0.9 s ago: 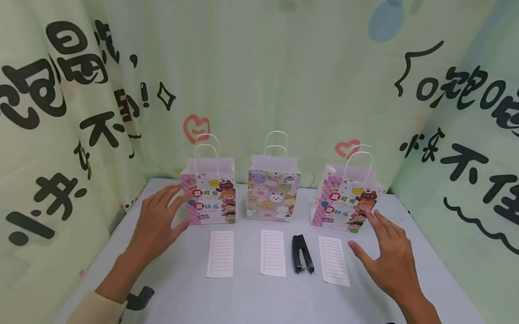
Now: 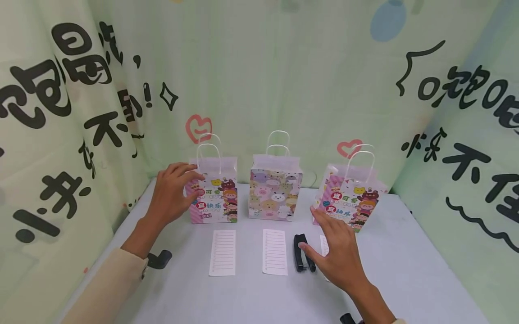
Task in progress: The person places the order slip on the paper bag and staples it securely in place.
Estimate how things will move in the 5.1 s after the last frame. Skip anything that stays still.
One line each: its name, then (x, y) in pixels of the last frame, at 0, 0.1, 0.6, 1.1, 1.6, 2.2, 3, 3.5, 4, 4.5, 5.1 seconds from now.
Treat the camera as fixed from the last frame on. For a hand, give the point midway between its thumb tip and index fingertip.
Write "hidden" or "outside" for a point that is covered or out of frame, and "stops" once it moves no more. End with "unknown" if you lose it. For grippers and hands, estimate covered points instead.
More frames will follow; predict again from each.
white lined order slip: (223, 253) (223, 253) (223, 253) (223, 253) (223, 253) (221, 252) (224, 249) (222, 226) (218, 203) (214, 198) (213, 197)
right hand: (311, 226) (305, 225) (275, 228) (247, 232) (232, 238) (229, 245) (234, 237) (229, 218) (226, 197) (223, 191) (224, 191)

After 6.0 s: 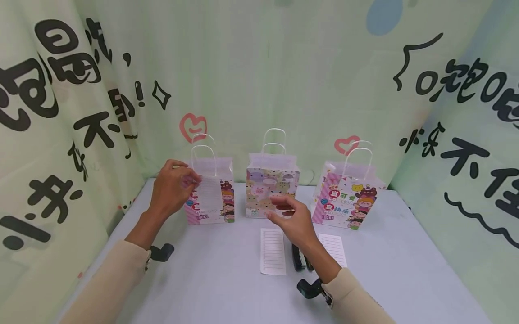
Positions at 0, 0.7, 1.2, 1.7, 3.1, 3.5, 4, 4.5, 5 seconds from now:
black stapler: (300, 257) (300, 257) (299, 250) (298, 248) (265, 220) (251, 204) (232, 187) (215, 172) (205, 170)
right hand: (276, 206) (298, 227) (300, 238) (298, 240) (267, 219) (253, 204) (235, 191) (219, 177) (210, 173)

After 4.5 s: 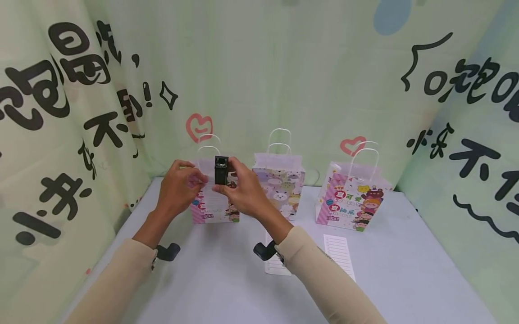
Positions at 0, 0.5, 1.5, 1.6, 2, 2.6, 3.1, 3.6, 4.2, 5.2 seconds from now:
black stapler: (221, 171) (212, 169) (212, 171) (212, 171) (214, 170) (212, 180) (219, 173) (218, 171) (239, 157) (283, 192)
right hand: (224, 176) (216, 172) (216, 175) (216, 175) (217, 175) (218, 184) (221, 177) (219, 177) (234, 166) (286, 192)

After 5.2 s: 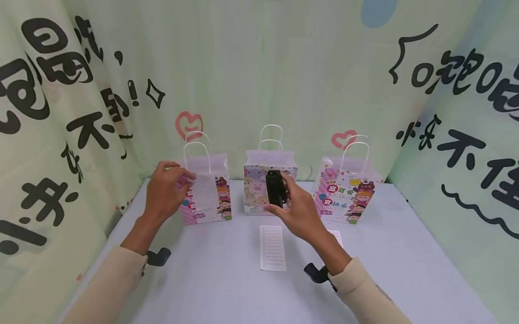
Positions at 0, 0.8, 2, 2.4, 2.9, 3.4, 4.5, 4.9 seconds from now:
black stapler: (276, 189) (293, 214) (301, 240) (302, 240) (309, 247) stops
left hand: (200, 178) (200, 179) (197, 181) (216, 183) (245, 184) (257, 178) (262, 173) (262, 174)
right hand: (279, 189) (303, 213) (306, 242) (306, 243) (302, 233) (288, 233) (278, 243) (279, 239)

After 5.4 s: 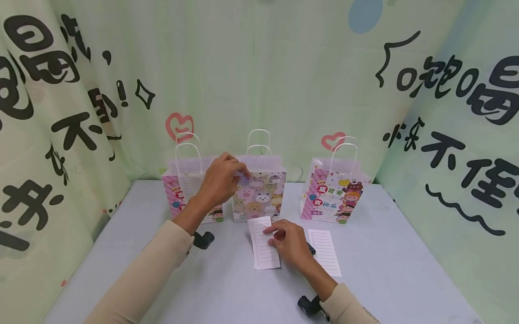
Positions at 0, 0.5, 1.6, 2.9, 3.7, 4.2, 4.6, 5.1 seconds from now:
white lined order slip: (264, 243) (263, 224) (257, 197) (258, 192) stops
black stapler: (309, 248) (309, 248) (309, 248) (309, 248) (299, 243) (296, 240) (294, 239) (291, 228)
right hand: (274, 235) (274, 219) (270, 190) (294, 213) (296, 232) (293, 237) (295, 239) (290, 227)

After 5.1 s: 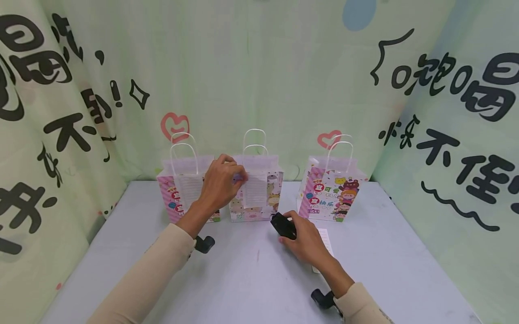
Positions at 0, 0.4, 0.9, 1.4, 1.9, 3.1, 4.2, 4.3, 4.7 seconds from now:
black stapler: (285, 227) (283, 217) (277, 200) (270, 181) (259, 166) (256, 170) stops
right hand: (287, 226) (285, 216) (278, 201) (272, 185) (260, 171) (257, 172) stops

